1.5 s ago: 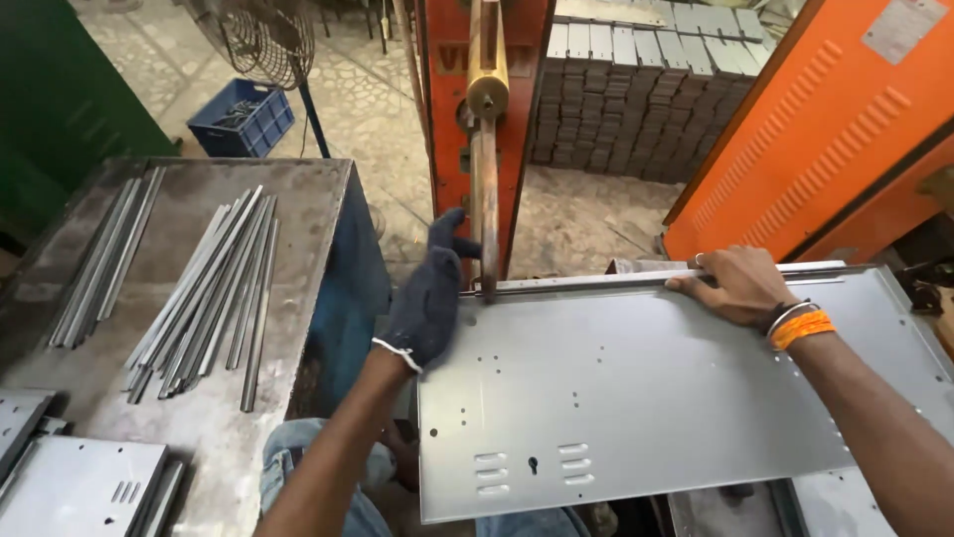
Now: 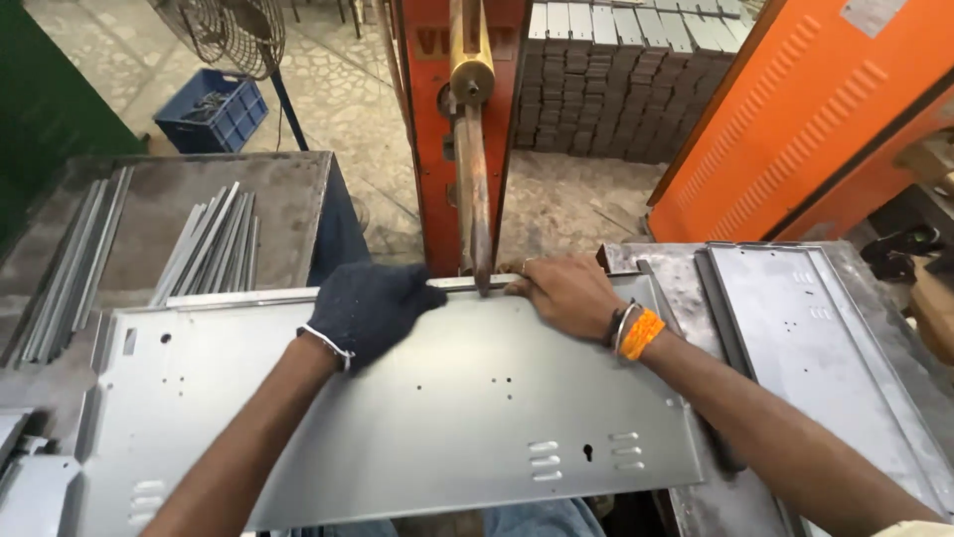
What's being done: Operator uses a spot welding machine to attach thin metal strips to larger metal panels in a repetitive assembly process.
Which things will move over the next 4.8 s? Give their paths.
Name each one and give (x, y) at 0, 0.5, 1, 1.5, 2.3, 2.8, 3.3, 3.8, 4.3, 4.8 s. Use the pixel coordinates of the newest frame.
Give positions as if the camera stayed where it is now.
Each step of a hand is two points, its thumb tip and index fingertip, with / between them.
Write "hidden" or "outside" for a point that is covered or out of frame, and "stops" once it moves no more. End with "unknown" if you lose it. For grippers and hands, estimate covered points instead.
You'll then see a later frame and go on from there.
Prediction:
grey vented metal panel: (388, 410) (324, 427) (285, 437) (369, 495) (400, 519) outside (30, 483) stops
grey vented metal panel: (812, 365) (812, 365) (812, 365) (812, 365) (812, 365) (812, 365) (812, 365) (812, 365) (812, 365) (827, 448)
long metal spacer bar: (373, 294) (350, 290) (299, 318) (341, 381) (513, 374) (546, 378) (460, 411) (732, 419) (791, 460) (797, 461)
thin metal strip: (373, 288) (350, 285) (299, 313) (342, 376) (407, 394) hidden hidden hidden hidden hidden
left hand: (442, 294)/(420, 290) (415, 296)/(377, 297) (353, 321)/(321, 317) (418, 375)/(383, 369) (421, 409)/(408, 390) outside/(77, 532) (288, 434)/(300, 429) (618, 435)/(626, 426) (623, 460)/(628, 458) (722, 486)/(711, 453)
right hand: (516, 280)/(523, 281) (539, 279)/(539, 263) (543, 291)/(534, 289) (535, 355)/(534, 309) (537, 381)/(534, 367) (581, 389)/(585, 383) (508, 425)/(517, 422) (720, 418)/(728, 411) (774, 456)/(785, 447) (762, 436)/(761, 446)

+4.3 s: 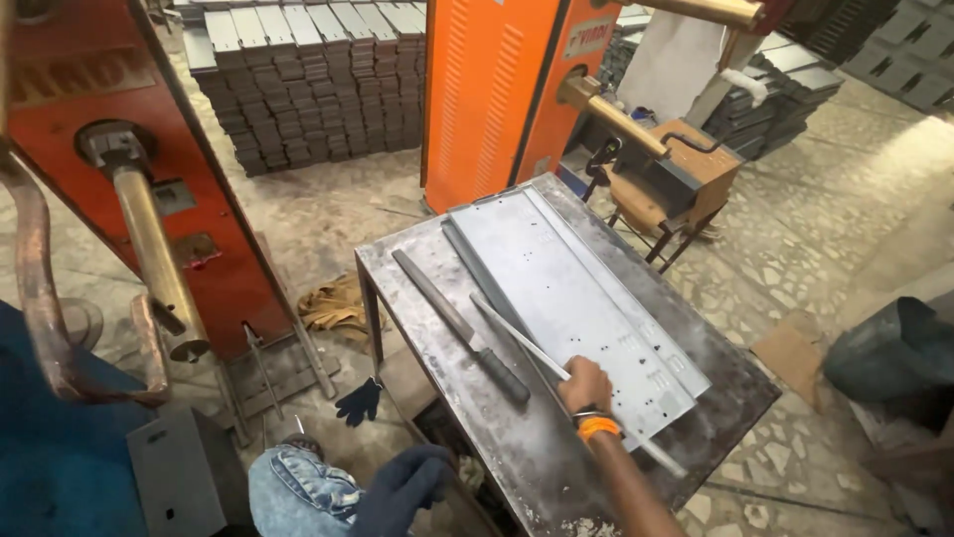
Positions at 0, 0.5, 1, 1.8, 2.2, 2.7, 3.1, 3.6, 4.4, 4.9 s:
grey vented metal panel: (578, 306) (524, 383) (339, 381) (134, 442) (193, 410) (258, 380) (270, 371) (278, 369) (270, 379) (264, 389)
long metal spacer bar: (574, 380) (551, 390) (429, 342) (335, 295) (110, 328) (212, 278) (235, 281) (231, 283) (225, 284) (199, 281)
left hand: (434, 464)/(444, 457) (505, 444)/(495, 417) (254, 507)/(257, 453) outside outside outside outside outside outside outside
right hand: (562, 383)/(567, 372) (521, 383)/(527, 390) (422, 360)/(428, 335) (334, 301)/(335, 289) (142, 312)/(147, 287) (208, 283)/(228, 282) (236, 283)/(251, 271) (242, 285)/(259, 277) (239, 286)/(256, 274) (209, 279)/(219, 267)

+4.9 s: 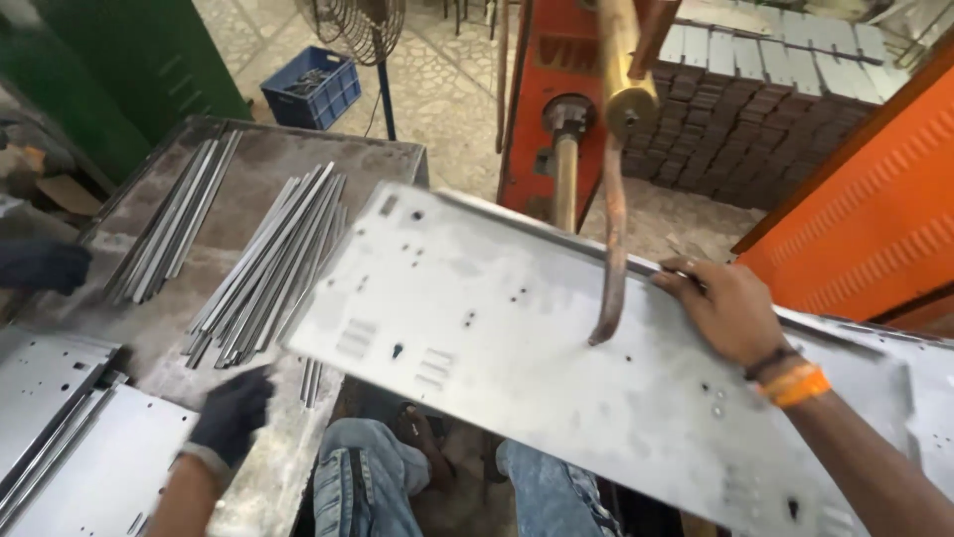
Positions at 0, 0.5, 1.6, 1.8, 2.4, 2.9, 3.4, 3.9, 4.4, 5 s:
grey vented metal panel: (581, 365) (570, 351) (575, 357) (584, 355) (586, 359) (568, 357) (585, 435) (593, 431) (683, 467) (775, 484)
long metal spacer bar: (648, 268) (597, 248) (608, 251) (605, 254) (604, 255) (624, 258) (621, 314) (636, 312) (716, 343) (791, 352)
thin metal strip: (298, 321) hidden (597, 246) (594, 247) (595, 249) (617, 253) (616, 306) (631, 305) (710, 336) (781, 341)
right hand: (666, 274)/(668, 265) (633, 249)/(632, 244) (638, 260)/(634, 246) (638, 258)/(633, 246) (637, 257)/(632, 245) (660, 263)/(664, 258) (681, 327)/(690, 323) (676, 328)/(712, 328) (732, 362)/(788, 366) (807, 356)/(868, 372)

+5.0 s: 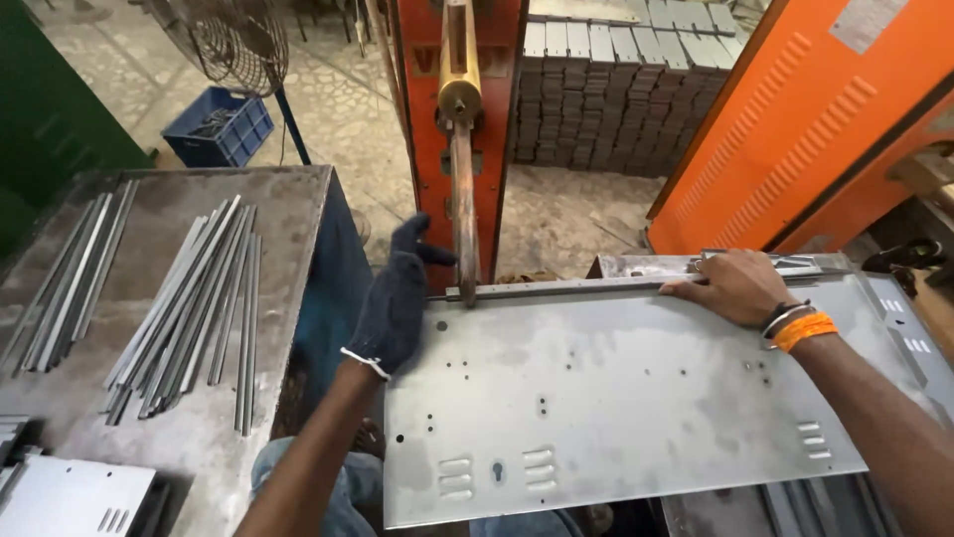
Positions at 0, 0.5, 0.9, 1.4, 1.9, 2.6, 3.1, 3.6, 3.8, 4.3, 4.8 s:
grey vented metal panel: (641, 400) (646, 400) (470, 403) (384, 415) (341, 411) (293, 431) (387, 516) (397, 530) outside outside outside
long metal spacer bar: (634, 286) (645, 286) (477, 290) (378, 307) (344, 299) (297, 329) (408, 413) (433, 421) (455, 421) (531, 395) (433, 438)
thin metal strip: (634, 280) (645, 282) (477, 285) (378, 301) (344, 295) (297, 325) (386, 419) (403, 425) (401, 426) hidden hidden
left hand: (418, 255)/(427, 225) (433, 277)/(441, 248) (304, 314)/(284, 298) (441, 311)/(422, 307) (415, 305)/(392, 303) (346, 338)/(328, 334) (435, 422)/(406, 420) (437, 447)/(421, 422) (432, 446)/(415, 423) (150, 524)/(157, 507) (166, 517)/(161, 495)
right hand: (665, 289)/(718, 292) (673, 299)/(723, 302) (596, 285)/(619, 279) (518, 305)/(551, 308) (516, 291)/(529, 280) (538, 298)/(528, 292) (520, 424)/(520, 377) (513, 408)/(508, 386) (489, 424)/(486, 402) (589, 413)/(592, 407) (490, 445)/(498, 439)

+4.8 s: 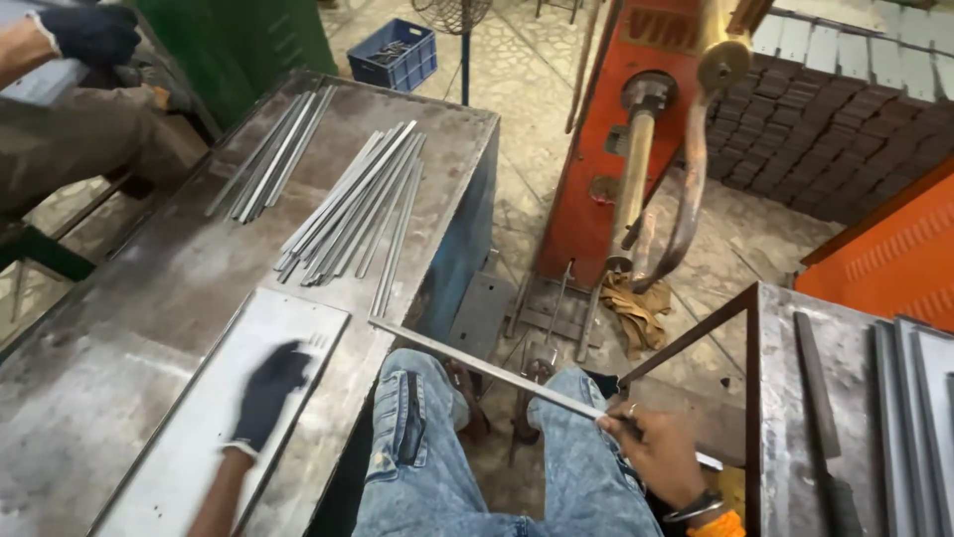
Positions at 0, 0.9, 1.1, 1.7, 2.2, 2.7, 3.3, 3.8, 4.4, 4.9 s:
grey vented metal panel: (224, 425) hidden hidden hidden hidden (277, 315) stops
grey vented metal panel: outside outside outside outside (711, 384) (609, 331) (614, 304) (614, 325) (609, 303) (607, 314)
long metal spacer bar: (544, 392) outside outside (895, 526) (912, 434) (822, 364) (705, 237) (678, 212) (705, 227) (676, 206)
thin metal strip: hidden hidden hidden hidden hidden hidden hidden hidden (386, 248) (341, 326)
left hand: (302, 367)/(301, 348) (724, 520)/(725, 523) (730, 533)/(732, 534) outside (705, 436)/(703, 398) (528, 362)/(516, 332) (509, 253)/(517, 166) (457, 155)/(459, 142) (378, 300)/(368, 303) (317, 366)/(330, 372)
right hand: (602, 421)/(609, 419) outside outside (890, 532)/outside (905, 443)/(876, 422) (804, 380)/(791, 382) (714, 240)/(714, 233) (684, 218)/(696, 220) (715, 230)/(718, 232) (694, 208)/(690, 200)

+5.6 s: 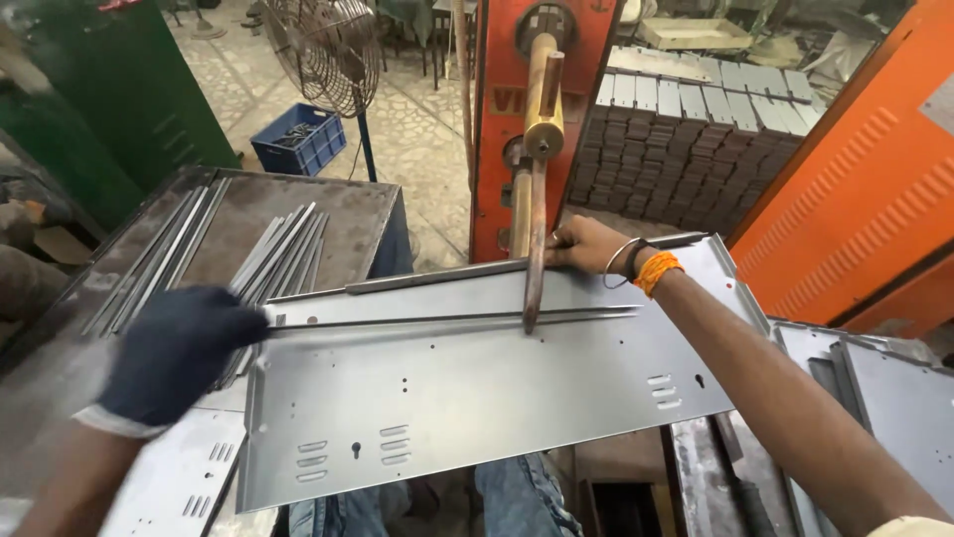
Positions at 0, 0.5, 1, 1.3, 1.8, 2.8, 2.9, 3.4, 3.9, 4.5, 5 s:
grey vented metal panel: (499, 373) (516, 363) (513, 367) (521, 366) (523, 367) (517, 423) (527, 433) (576, 444) (634, 471) (699, 451) (624, 441)
long metal spacer bar: (529, 264) (535, 266) (532, 269) (527, 268) (522, 269) (550, 311) (556, 320) (607, 331) (658, 357) (696, 333) (629, 326)
thin metal strip: (447, 318) (532, 270) (524, 265) (519, 264) (514, 266) (550, 307) (556, 314) (608, 327) (659, 352) (697, 327) (629, 322)
left hand: (253, 331)/(272, 328) (370, 274)/(351, 270) (328, 274)/(335, 256) (323, 264)/(334, 240) (326, 259)/(339, 239) (344, 323)/(364, 297) (346, 329)/(367, 303) (408, 322)/(417, 310) (449, 342)/(458, 333) (480, 288)/(504, 295) (445, 327)/(434, 307)
right hand: (546, 258)/(548, 255) (545, 274)/(546, 263) (554, 273)/(552, 264) (543, 276)/(549, 271) (528, 281)/(534, 268) (587, 319)/(597, 317) (589, 322)/(598, 318) (610, 338)/(638, 335) (661, 360)/(677, 361) (701, 338)/(739, 337) (649, 335)/(675, 326)

